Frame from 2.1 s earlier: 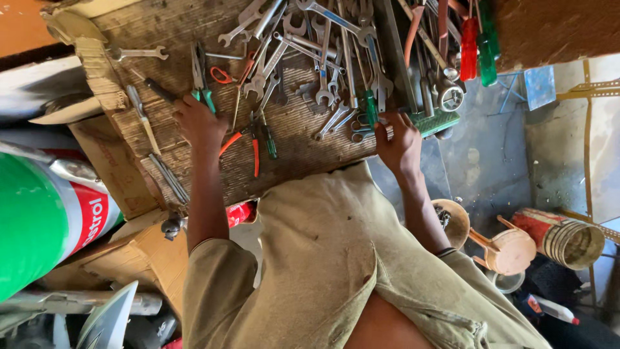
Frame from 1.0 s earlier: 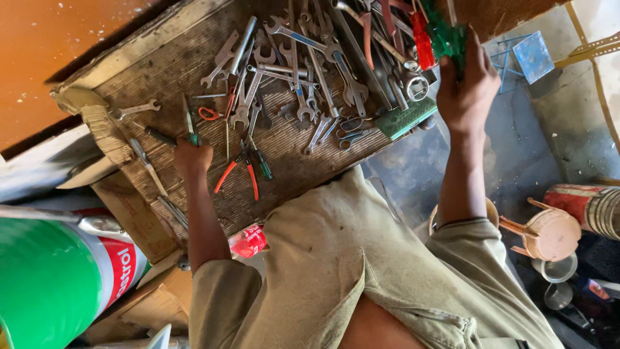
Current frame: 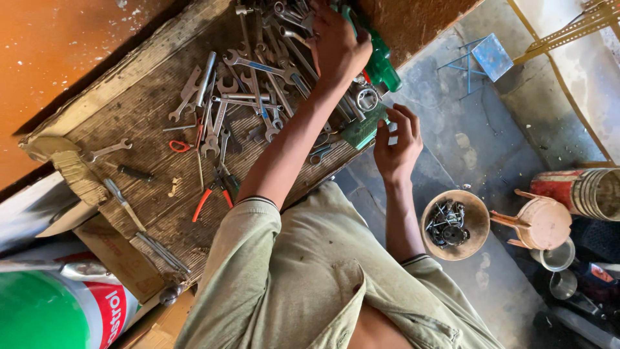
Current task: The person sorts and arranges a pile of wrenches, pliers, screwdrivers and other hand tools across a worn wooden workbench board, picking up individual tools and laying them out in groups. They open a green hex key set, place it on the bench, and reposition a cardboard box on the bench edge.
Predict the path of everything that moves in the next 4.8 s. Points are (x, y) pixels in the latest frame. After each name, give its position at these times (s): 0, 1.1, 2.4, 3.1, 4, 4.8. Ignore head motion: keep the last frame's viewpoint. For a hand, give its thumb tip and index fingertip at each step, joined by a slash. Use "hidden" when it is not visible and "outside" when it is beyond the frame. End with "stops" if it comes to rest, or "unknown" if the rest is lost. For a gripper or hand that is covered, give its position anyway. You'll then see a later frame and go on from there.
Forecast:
green-handled pliers: (345, 15) (335, 43) stops
orange-handled pliers: (216, 189) (228, 195) (332, 17) stops
small dark green screwdriver: (232, 182) (232, 182) (232, 182) (220, 195) (245, 184) (281, 164)
left hand: (362, 34)/(325, 7) (248, 218)/(220, 213) (296, 186)/(288, 178) (236, 200)/(218, 190) (248, 189)/(243, 182) (166, 170)/(148, 164)
right hand: (384, 119)/(389, 109) (294, 151)/(289, 147) (310, 144)/(311, 141) (332, 137)/(328, 130) (314, 159)/(308, 151) (290, 169)/(276, 149)

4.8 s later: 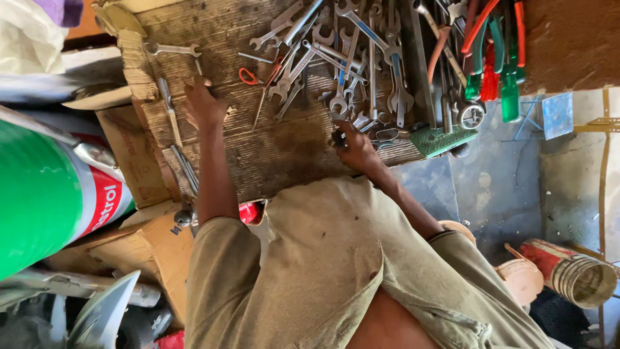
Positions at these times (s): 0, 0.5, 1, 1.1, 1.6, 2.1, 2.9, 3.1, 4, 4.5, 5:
black-handled screwdriver: (201, 78) (213, 102) stops
thin metal rod: (259, 109) (259, 109) (263, 123) (263, 122) (279, 133) (262, 143) stops
green hex key case: (443, 140) (443, 140) (443, 140) (443, 140) (445, 138) (385, 151) (320, 124) (310, 126) (303, 134) (292, 166) (279, 172)
left hand: (218, 94)/(204, 80) (262, 123)/(252, 110) (260, 148)/(250, 147) (258, 148)/(248, 146) (271, 149)/(264, 147) (335, 150)/(342, 144) (315, 136)/(315, 114) (286, 132)/(296, 122) (268, 143)/(287, 126) (285, 182)/(282, 165) (273, 193)/(269, 172)
right hand: (340, 145)/(337, 120) (333, 143)/(332, 128) (349, 145)/(352, 129) (352, 147)/(357, 132) (420, 161)/(426, 141) (396, 168)/(383, 163) (343, 146)/(341, 117) (356, 135)/(350, 107) (351, 139)/(343, 110) (336, 172)/(327, 153) (355, 173)/(360, 150)

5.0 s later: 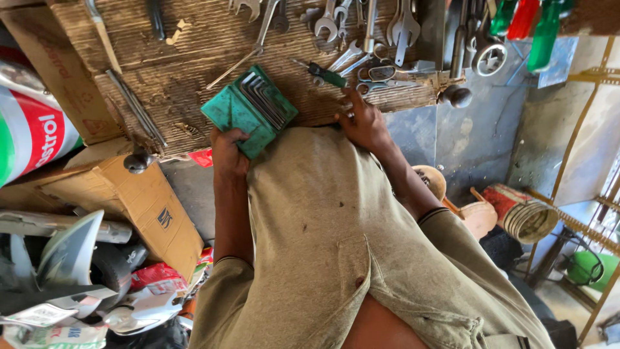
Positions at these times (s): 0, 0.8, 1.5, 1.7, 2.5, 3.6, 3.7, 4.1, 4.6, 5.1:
green hex key case: (249, 111) (225, 106) (228, 91) (225, 93) (221, 93) (215, 96) (214, 97) (211, 102) (212, 110) (194, 147)
left hand: (243, 135)/(237, 109) (222, 133)/(214, 106) (223, 121)/(214, 91) (221, 124)/(214, 96) (218, 125)/(209, 93) (219, 126)/(203, 96) (219, 128)/(204, 97) (217, 131)/(205, 103) (220, 138)/(207, 112) (207, 175)/(187, 153)
right hand: (338, 115)/(346, 87) (332, 66)/(339, 51) (308, 39)/(303, 7) outside (314, 41)/(319, 26) (302, 9)/outside (314, 12)/outside (310, 5)/outside outside outside

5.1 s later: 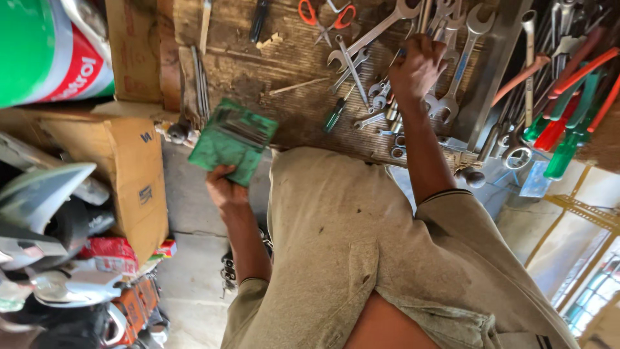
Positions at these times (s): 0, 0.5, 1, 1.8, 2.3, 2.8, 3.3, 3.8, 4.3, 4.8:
green hex key case: (232, 141) (248, 136) (324, 99) (377, 155) (297, 121) (256, 106) (252, 110) stops
flat steel strip: hidden hidden (419, 118) (419, 118) (419, 118) (416, 113) (413, 178) hidden hidden hidden
left hand: (229, 169)/(218, 143) (243, 166)/(235, 137) (304, 104)/(306, 80) (343, 142)/(347, 129) (279, 137)/(278, 125) (265, 123)/(265, 114) (341, 150)/(343, 147) (343, 146)/(344, 140) (337, 162)/(336, 157) (287, 96)/(293, 78)
right hand: (410, 55)/(408, 39) (347, 78)/(351, 65) (347, 128)/(343, 96) (384, 169)/(389, 157) (389, 141)/(391, 137) (415, 121)/(422, 111) (392, 179)/(406, 177) (340, 149)/(343, 141) (326, 173)/(324, 177) (349, 94)/(352, 74)

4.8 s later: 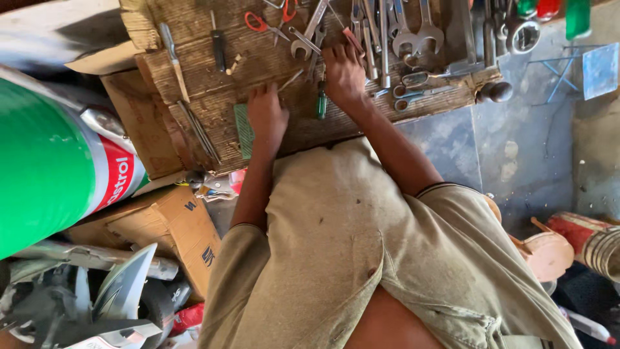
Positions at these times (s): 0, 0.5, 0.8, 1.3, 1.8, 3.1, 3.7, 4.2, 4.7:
small dark green screwdriver: (321, 101) (321, 101) (321, 101) (321, 101) hidden (310, 89) (270, 74) stops
slim combination wrench: (306, 41) (324, 77) (330, 90) (330, 90) hidden (327, 82) (359, 39) hidden hidden
left hand: (279, 105)/(276, 86) (294, 113)/(294, 89) (306, 106)/(304, 94) (306, 106)/(304, 91) (333, 142)/(340, 93) (303, 106)/(298, 80) (319, 84)/(314, 73) (312, 86)/(308, 76) (301, 82)/(296, 70)
right hand: (333, 74)/(326, 54) (338, 87)/(338, 83) unknown

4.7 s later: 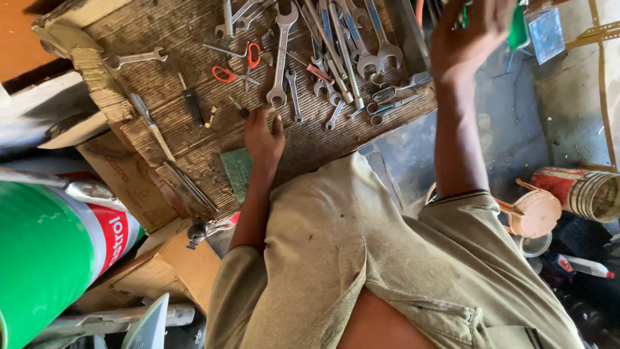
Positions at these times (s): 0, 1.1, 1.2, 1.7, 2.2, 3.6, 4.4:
green hex key case: (237, 173) (237, 173) (237, 173) (237, 173) hidden (254, 150) (193, 73)
steel tube socket spanner: (229, 18) outside outside (287, 160) (321, 206) hidden hidden
flat brown Castrol cardboard box: (126, 182) (126, 182) (126, 182) (126, 182) (126, 182) (126, 182) (151, 198)
left hand: (279, 116)/(272, 108) (235, 24)/(216, 9) (233, 19)/(215, 9) (271, 156)/(268, 156) (329, 202)/(318, 198) (274, 157)/(244, 155) (208, 200)/(177, 203)

